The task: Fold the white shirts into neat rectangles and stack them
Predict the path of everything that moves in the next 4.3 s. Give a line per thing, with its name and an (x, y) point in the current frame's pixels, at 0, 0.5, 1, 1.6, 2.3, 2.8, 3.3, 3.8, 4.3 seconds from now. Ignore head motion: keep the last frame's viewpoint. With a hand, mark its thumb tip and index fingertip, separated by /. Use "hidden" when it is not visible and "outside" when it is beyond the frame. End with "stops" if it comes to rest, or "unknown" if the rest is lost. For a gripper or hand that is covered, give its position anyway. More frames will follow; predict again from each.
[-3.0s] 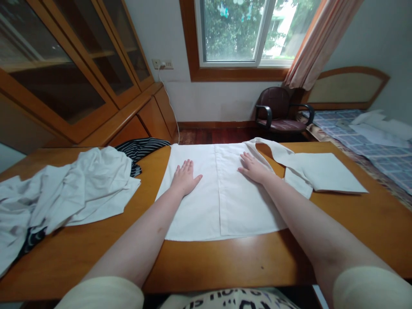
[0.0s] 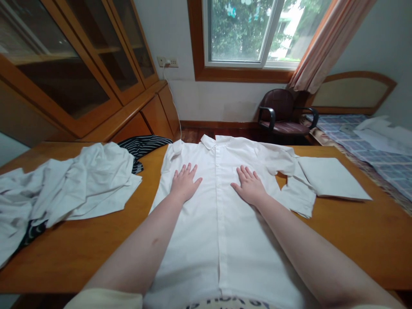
white button-up shirt: (218, 203) (216, 205) (214, 208) (217, 210) stops
left hand: (201, 178)/(196, 166) (198, 187)/(194, 173) (198, 189)/(193, 176) (221, 175)/(216, 163) (220, 177)/(213, 162) (224, 179)/(223, 165) (222, 177)/(219, 165) (209, 164)/(211, 160) (159, 158)/(159, 154)
right hand: (232, 183)/(238, 168) (231, 189)/(237, 179) (226, 173)/(233, 161) (227, 179)/(234, 167) (237, 157)/(240, 157) (240, 159)/(235, 158) (243, 153)/(244, 147) (225, 164)/(228, 156) (225, 165)/(228, 155)

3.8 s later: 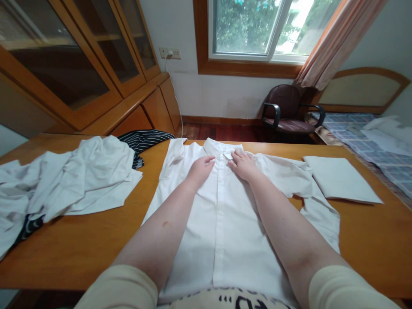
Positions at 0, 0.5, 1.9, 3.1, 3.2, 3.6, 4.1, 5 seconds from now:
left hand: (212, 161)/(214, 157) (160, 154)/(160, 149) (130, 141)/(140, 130) (195, 152)/(193, 148) (197, 151)/(194, 145) (224, 183)/(225, 179) (195, 160)/(200, 156) (181, 157)/(184, 154)
right hand: (229, 162)/(231, 153) (229, 162)/(232, 152) (229, 162)/(232, 153) (230, 161)/(231, 153) (230, 160)/(231, 153) (240, 151)/(236, 149) (235, 154)/(230, 149) (237, 158)/(233, 164)

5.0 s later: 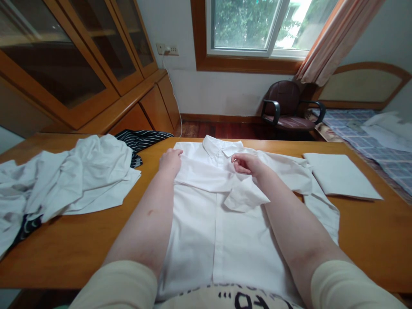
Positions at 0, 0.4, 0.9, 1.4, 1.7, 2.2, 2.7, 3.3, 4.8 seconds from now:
left hand: (180, 155)/(183, 153) (180, 155)/(181, 155) (179, 153)/(180, 154) (177, 155)/(179, 153) (177, 155)/(177, 153) (177, 156)/(178, 155) (177, 154)/(178, 154) (170, 148)/(170, 143) unknown
right hand: (236, 156)/(232, 161) (223, 173)/(226, 172) (221, 173)/(223, 178) (213, 185)/(223, 191) (212, 198)/(222, 196) (205, 209)/(216, 204) (202, 193)/(209, 190) (222, 166)/(224, 161) (247, 197)/(252, 199)

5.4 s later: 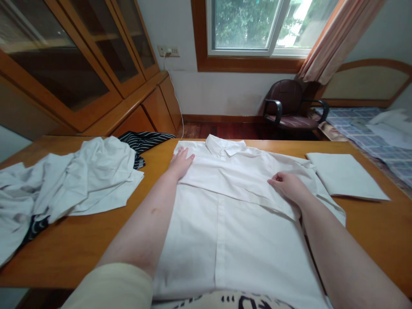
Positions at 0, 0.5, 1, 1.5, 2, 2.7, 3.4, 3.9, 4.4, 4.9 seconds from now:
left hand: (192, 155)/(188, 149) (169, 184)/(170, 182) (161, 183)/(160, 183) (162, 178)/(159, 179) (157, 180)/(156, 181) (160, 177)/(164, 170) (176, 191)/(180, 177) (172, 178)/(173, 171) (168, 178)/(159, 167) (192, 158)/(180, 148)
right hand: (269, 181)/(274, 185) (268, 180)/(272, 185) (269, 183)/(274, 188) (271, 186)/(276, 191) (269, 190)/(274, 196) (270, 205)/(276, 204) (266, 207)/(281, 207) (247, 205)/(238, 190) (245, 230)/(230, 193) (245, 230)/(232, 189)

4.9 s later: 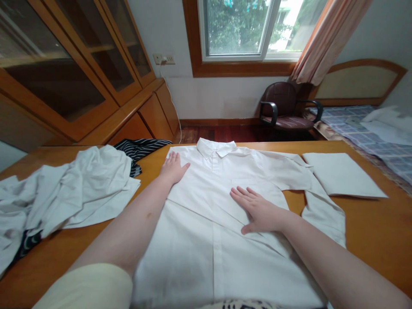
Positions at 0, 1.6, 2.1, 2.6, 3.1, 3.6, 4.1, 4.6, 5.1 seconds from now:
right hand: (244, 236)/(231, 194) (259, 184)/(258, 174) (302, 195)/(312, 196) (302, 192)/(311, 196) (309, 169)/(312, 165) (248, 197)/(239, 193) (244, 201)/(238, 183) (244, 226)/(228, 213) (249, 191)/(243, 183)

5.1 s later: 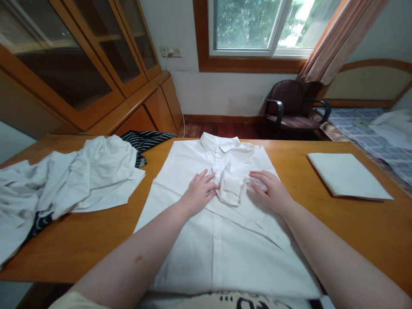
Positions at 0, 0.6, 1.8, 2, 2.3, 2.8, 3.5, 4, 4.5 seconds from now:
left hand: (215, 192)/(219, 189) (213, 208)/(210, 210) (202, 190)/(196, 197) (195, 197)/(190, 201) (193, 194)/(189, 197) (186, 198)/(178, 201) (176, 193)/(173, 197) (178, 190)/(176, 192) (179, 191)/(177, 193)
right hand: (252, 186)/(246, 178) (251, 186)/(246, 184) (273, 172)/(275, 175) (277, 171)/(278, 175) (277, 171)/(278, 176) (276, 170)/(277, 175) (272, 168)/(276, 167) (253, 149)/(256, 149) (274, 141)/(270, 147)

